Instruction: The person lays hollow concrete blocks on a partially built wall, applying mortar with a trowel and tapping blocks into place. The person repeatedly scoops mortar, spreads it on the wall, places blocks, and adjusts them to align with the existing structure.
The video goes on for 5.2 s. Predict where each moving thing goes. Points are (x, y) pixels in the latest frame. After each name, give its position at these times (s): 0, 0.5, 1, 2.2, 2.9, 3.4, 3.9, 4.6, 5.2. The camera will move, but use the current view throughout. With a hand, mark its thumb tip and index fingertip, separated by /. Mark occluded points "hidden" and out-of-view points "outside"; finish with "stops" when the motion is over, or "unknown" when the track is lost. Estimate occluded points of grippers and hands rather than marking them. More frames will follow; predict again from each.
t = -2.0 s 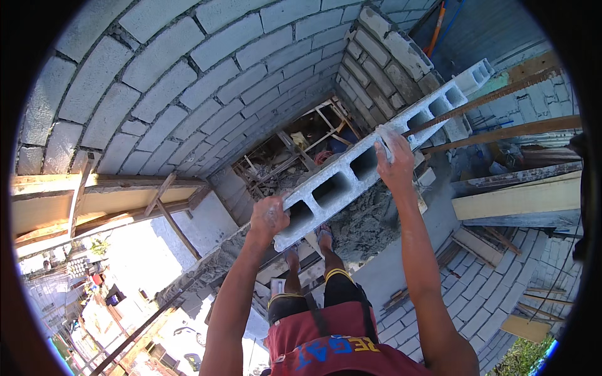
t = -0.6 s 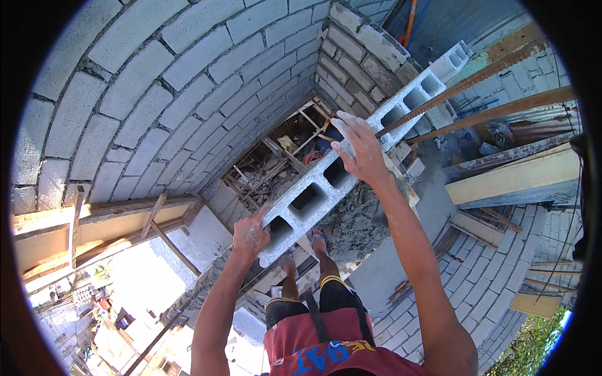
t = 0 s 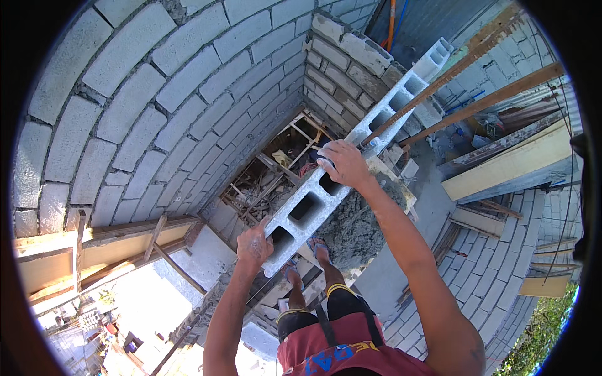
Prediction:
hollow concrete block: (306, 209) (297, 207) (283, 192) (293, 206) (298, 202) (310, 205) stops
masonry trowel: hidden (378, 190) (378, 190) (338, 187) (294, 281) (372, 198) (378, 132) (375, 119) (340, 115)
left hand: (268, 241)/(267, 218) (264, 238)/(264, 221) (252, 242)/(232, 228) (272, 237)/(266, 225) (269, 233)/(265, 216) (275, 233)/(260, 209) (272, 251)/(258, 259) (271, 250)/(248, 253) (274, 250)/(265, 258)
right hand: (320, 162)/(323, 152) (350, 319)/(356, 318) (378, 201)/(379, 193) (320, 204)/(322, 197) (277, 308)/(278, 299) (362, 190)/(367, 188) (356, 169)/(359, 155) (349, 156)/(354, 144) (336, 156)/(337, 143)

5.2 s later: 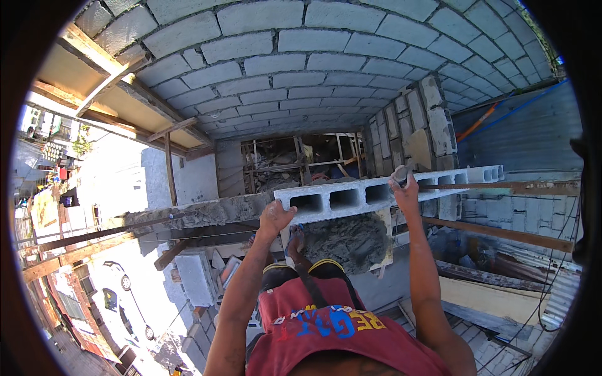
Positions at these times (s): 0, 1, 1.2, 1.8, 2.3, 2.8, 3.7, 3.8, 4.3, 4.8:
hollow concrete block: (339, 199) (318, 193) stops
masonry trowel: (412, 160) (398, 146) (396, 145) (397, 138) (288, 164) (271, 181) (275, 179) (275, 177) (276, 177) (282, 171)
left hand: (296, 209)/(280, 211) (288, 221)/(286, 215) (291, 217)/(289, 211) (286, 214)/(294, 208) (282, 205)/(292, 207) (283, 207)/(288, 215) (284, 200)/(292, 203) stops
right hand: (389, 181)/(396, 174) (387, 177)/(392, 170) (386, 176)/(391, 170) (391, 174)/(396, 161) (296, 198)/(313, 178) (285, 206)/(296, 193) (286, 205)/(294, 191) (286, 205)/(295, 191) (286, 204)/(293, 193) (292, 201)/(302, 185)

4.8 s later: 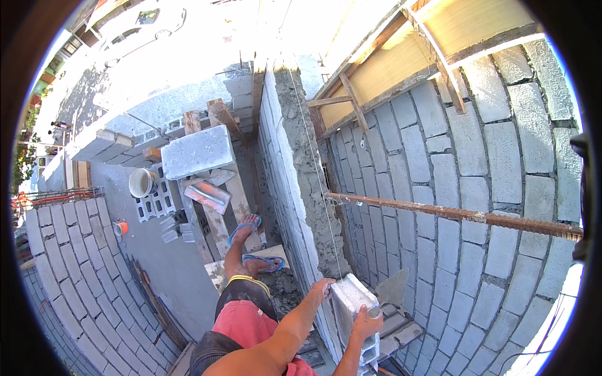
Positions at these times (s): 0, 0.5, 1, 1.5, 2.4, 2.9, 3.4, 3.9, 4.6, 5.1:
hollow concrete block: (354, 303) (354, 303) (354, 303) (354, 303) (351, 326) (345, 320) stops
masonry trowel: (387, 293) (389, 294) (394, 293) (391, 293) outside (377, 353) (377, 352) (377, 350) outside (391, 355)
left hand: (332, 276)/(332, 284) (331, 288)/(331, 298) (329, 299)/(331, 285) (318, 290)/(313, 280) (362, 311)/(373, 283) (357, 307)/(367, 288) (356, 306)/(366, 292) (356, 305)/(368, 293) (355, 303)/(366, 290) (352, 301)/(365, 289)
right hand: (363, 307)/(376, 310) (365, 308)/(377, 310) (366, 306)/(380, 311) (364, 306)/(377, 310) (360, 375)/outside (360, 357)/(365, 361) (358, 358)/(363, 361) (360, 357)/(364, 361) (379, 373)/outside (371, 360)/(375, 366)

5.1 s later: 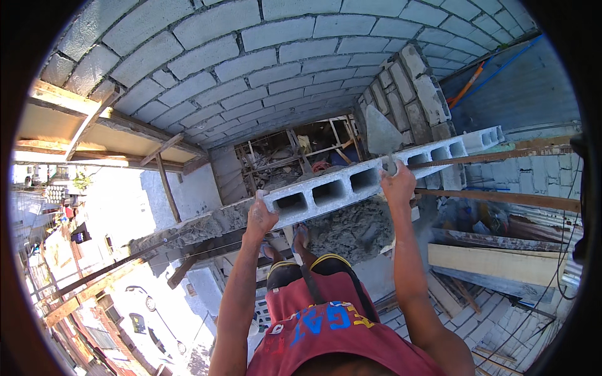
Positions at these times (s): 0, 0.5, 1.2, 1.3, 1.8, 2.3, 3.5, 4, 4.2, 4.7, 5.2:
masonry trowel: (384, 139) (374, 150) (369, 150) (370, 150) (371, 148) (372, 149) (377, 164) (373, 158) (377, 156) (369, 175) (380, 243)
left hand: (274, 212)/(264, 194) (273, 209)/(265, 193) (275, 213)/(261, 197) (276, 212)/(261, 196) (274, 210)/(262, 202) (276, 210)/(261, 195) (276, 214)/(257, 193) (275, 209)/(264, 193) (276, 209)/(265, 193) (275, 208)/(264, 192) (271, 205)/(257, 178)
right hand: (382, 172)/(394, 165) (377, 182)/(385, 168) (376, 179)/(382, 167) (376, 180)/(383, 168) (377, 180)/(383, 163) (376, 178)/(383, 164) (376, 186)/(385, 181) (378, 182)/(385, 172) (381, 179)/(388, 171) (349, 193)/(358, 191) (363, 257)/(369, 257)

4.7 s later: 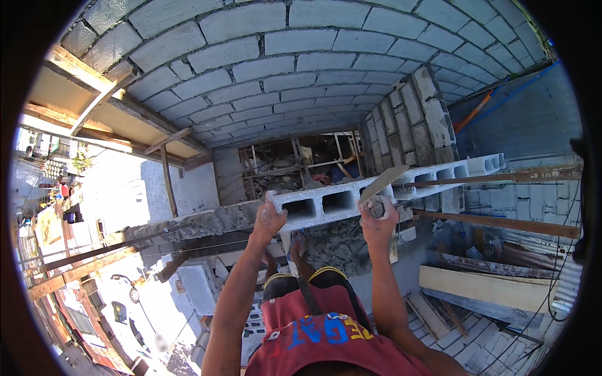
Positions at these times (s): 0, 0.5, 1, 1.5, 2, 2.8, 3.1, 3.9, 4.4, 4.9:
masonry trowel: (381, 188) (380, 256) (357, 277) (345, 270) (345, 269) (338, 268) (373, 272) (384, 246) (322, 273) (321, 280)
left hand: (283, 212)/(273, 195) (280, 208)/(270, 179) (295, 202)/(298, 192) (298, 203)/(304, 186) (296, 204)/(301, 188) (298, 207)/(311, 183) (299, 204)/(306, 182) (330, 199)/(322, 187) (325, 191)/(316, 175) (343, 198)/(340, 170)
right hand: (360, 203)/(369, 202) (363, 268)/(369, 270) (344, 287)/(346, 288) (334, 284)/(337, 287) (334, 283)/(338, 285) (320, 278)/(323, 281) (357, 280)/(360, 282) (355, 249)/(358, 253) (312, 276)/(318, 279) (316, 293)/(323, 290)

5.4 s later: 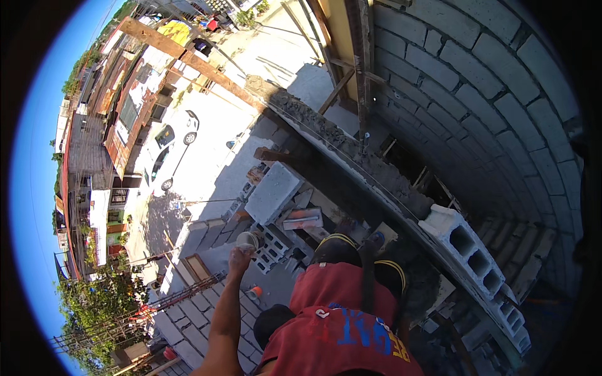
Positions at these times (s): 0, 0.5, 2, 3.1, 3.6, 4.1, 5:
masonry trowel: (383, 269) (399, 240) (248, 201) (248, 204) (253, 195) (291, 195) (375, 301)
small concrete chip: hidden hidden (249, 207) (246, 204) (257, 220) (269, 230) (335, 281)
left hand: (252, 247)/(254, 247) (271, 289)/(271, 297) (245, 214)/(251, 204) (243, 208)/(247, 200) (255, 219)/(258, 219) (261, 264)/(265, 262) (332, 284)/(340, 278)
right hand: (395, 319)/(400, 316) (409, 260)/(413, 251) (259, 211)/(259, 209) (257, 214)/(256, 212) (258, 207)/(257, 196) (305, 209)/(311, 199) (341, 320)/(355, 315)

